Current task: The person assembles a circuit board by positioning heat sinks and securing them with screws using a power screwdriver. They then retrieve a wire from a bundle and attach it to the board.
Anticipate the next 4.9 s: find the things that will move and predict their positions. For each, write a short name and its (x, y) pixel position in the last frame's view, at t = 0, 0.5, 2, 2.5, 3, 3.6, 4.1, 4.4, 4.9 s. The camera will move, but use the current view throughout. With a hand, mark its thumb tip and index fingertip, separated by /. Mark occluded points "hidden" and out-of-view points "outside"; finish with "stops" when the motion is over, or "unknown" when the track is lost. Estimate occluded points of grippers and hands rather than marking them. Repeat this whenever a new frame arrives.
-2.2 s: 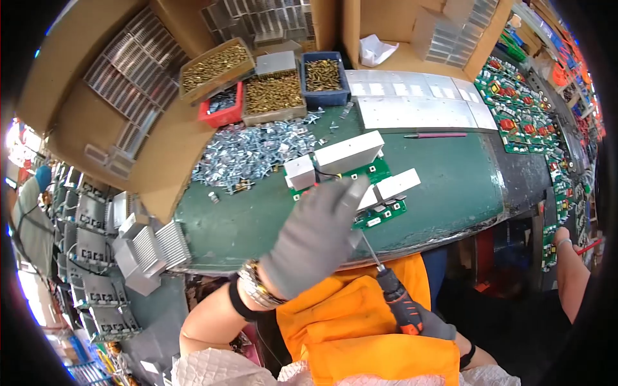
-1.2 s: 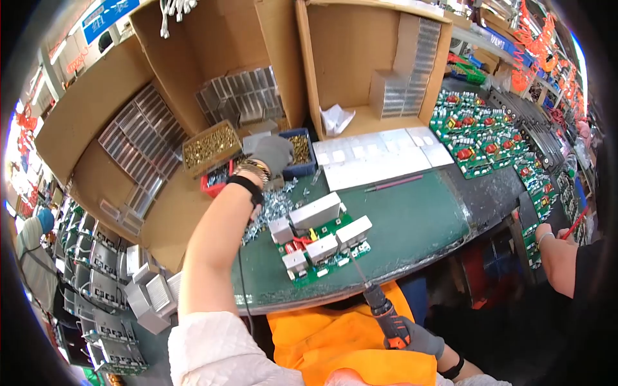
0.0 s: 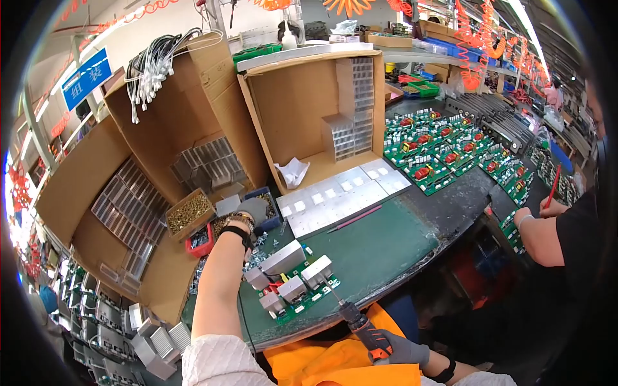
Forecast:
black and orange power screwdriver: (367, 333) (372, 329) (329, 352) (333, 349) (333, 350) (334, 350) (328, 356) (330, 358) (333, 358)
small silver metal clip: hidden hidden hidden hidden hidden hidden (245, 312) (252, 313) (259, 314)
left hand: (265, 215)/(263, 211) (266, 203)/(263, 198) (237, 319)/(237, 313) (212, 290)/(212, 287) (210, 286)/(210, 284) (202, 279)/(196, 280) (246, 316)/(244, 302) (250, 318)/(249, 309) (255, 323)/(257, 316)
right hand: (372, 365)/(367, 337) (377, 366)/(374, 329) (350, 384)/(339, 359) (349, 383)/(342, 356) (349, 383)/(343, 358) (352, 384)/(343, 354) outside/(338, 358) outside/(340, 361) outside/(341, 364)

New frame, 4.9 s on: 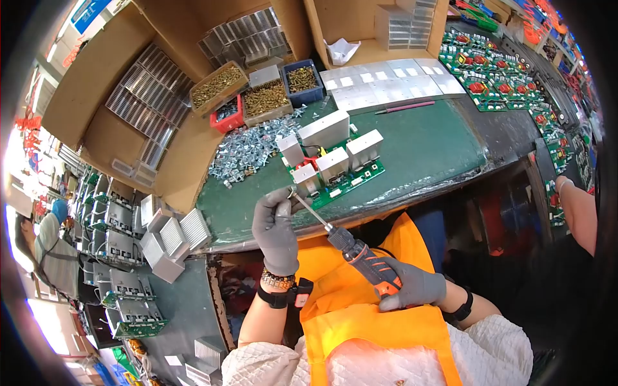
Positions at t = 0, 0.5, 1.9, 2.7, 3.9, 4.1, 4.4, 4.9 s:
black and orange power screwdriver: (366, 262) (376, 256) (357, 264) (352, 263) stops
small brass screw: (294, 194) (315, 193) stops
small silver metal clip: (291, 191) (313, 191) stops
left hand: (283, 202)/(287, 194) (311, 201)/(294, 163) (313, 195)/(295, 165) stops
right hand: (380, 310)/(371, 272) (380, 297)/(383, 258) (357, 306)/(359, 280) (354, 291)/(366, 291) (361, 296)/(357, 287) (359, 296)/(374, 301) (358, 298)/(365, 305) (348, 314)/(355, 289)

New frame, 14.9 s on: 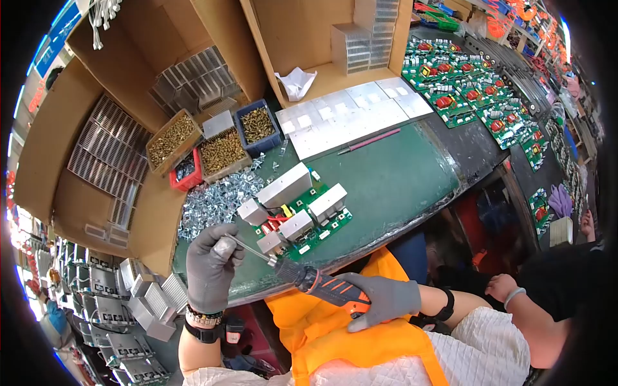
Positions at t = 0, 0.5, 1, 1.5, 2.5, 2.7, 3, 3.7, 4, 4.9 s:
black and orange power screwdriver: (330, 288) (321, 293) (313, 296) (333, 276) (360, 266) (352, 268) (353, 275) (368, 282) (366, 284) (362, 288)
small brass screw: (227, 234) (219, 247) (219, 250) (250, 207) (292, 185) (284, 191) (282, 200) (297, 205) (295, 207) (277, 218)
left hand: (228, 239)/(233, 229) (210, 241)/(224, 244) (215, 246)/(223, 243) (197, 221)/(191, 200) (183, 232)/(183, 223) (185, 236)/(191, 230) (186, 235)/(192, 230) (190, 232)/(193, 228) (189, 233)/(193, 230) (266, 231)/(261, 226)
right hand: (349, 329)/(336, 283) (338, 337)/(330, 292) (333, 338)/(321, 296) (350, 326)/(337, 287) (371, 312)/(358, 274) (366, 315)/(353, 278) (365, 321)/(354, 284) (381, 328)/(369, 292) (380, 328)/(368, 292) (379, 332)/(364, 293)

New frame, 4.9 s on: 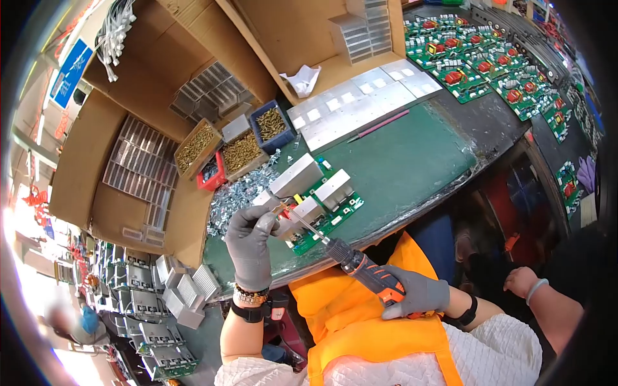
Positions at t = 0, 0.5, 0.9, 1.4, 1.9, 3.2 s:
black and orange power screwdriver: (369, 272) (378, 271) (385, 271) (405, 268) (404, 260) (415, 261)
small brass screw: (284, 206) (297, 203) (307, 202) (345, 205) (348, 199) hidden
small silver metal clip: (275, 205) (292, 204) (302, 200) (348, 202) (348, 196) hidden
left hand: (269, 216)/(265, 212) (284, 212)/(282, 211) (292, 211)/(291, 209) (338, 217)/(336, 213) (339, 210)/(338, 206) (287, 157)/(286, 137)
right hand: (382, 318)/(374, 278) (393, 316)/(383, 278) (398, 314)/(389, 277) (413, 309)/(406, 277) (408, 296)/(405, 271) (425, 298)/(416, 277)

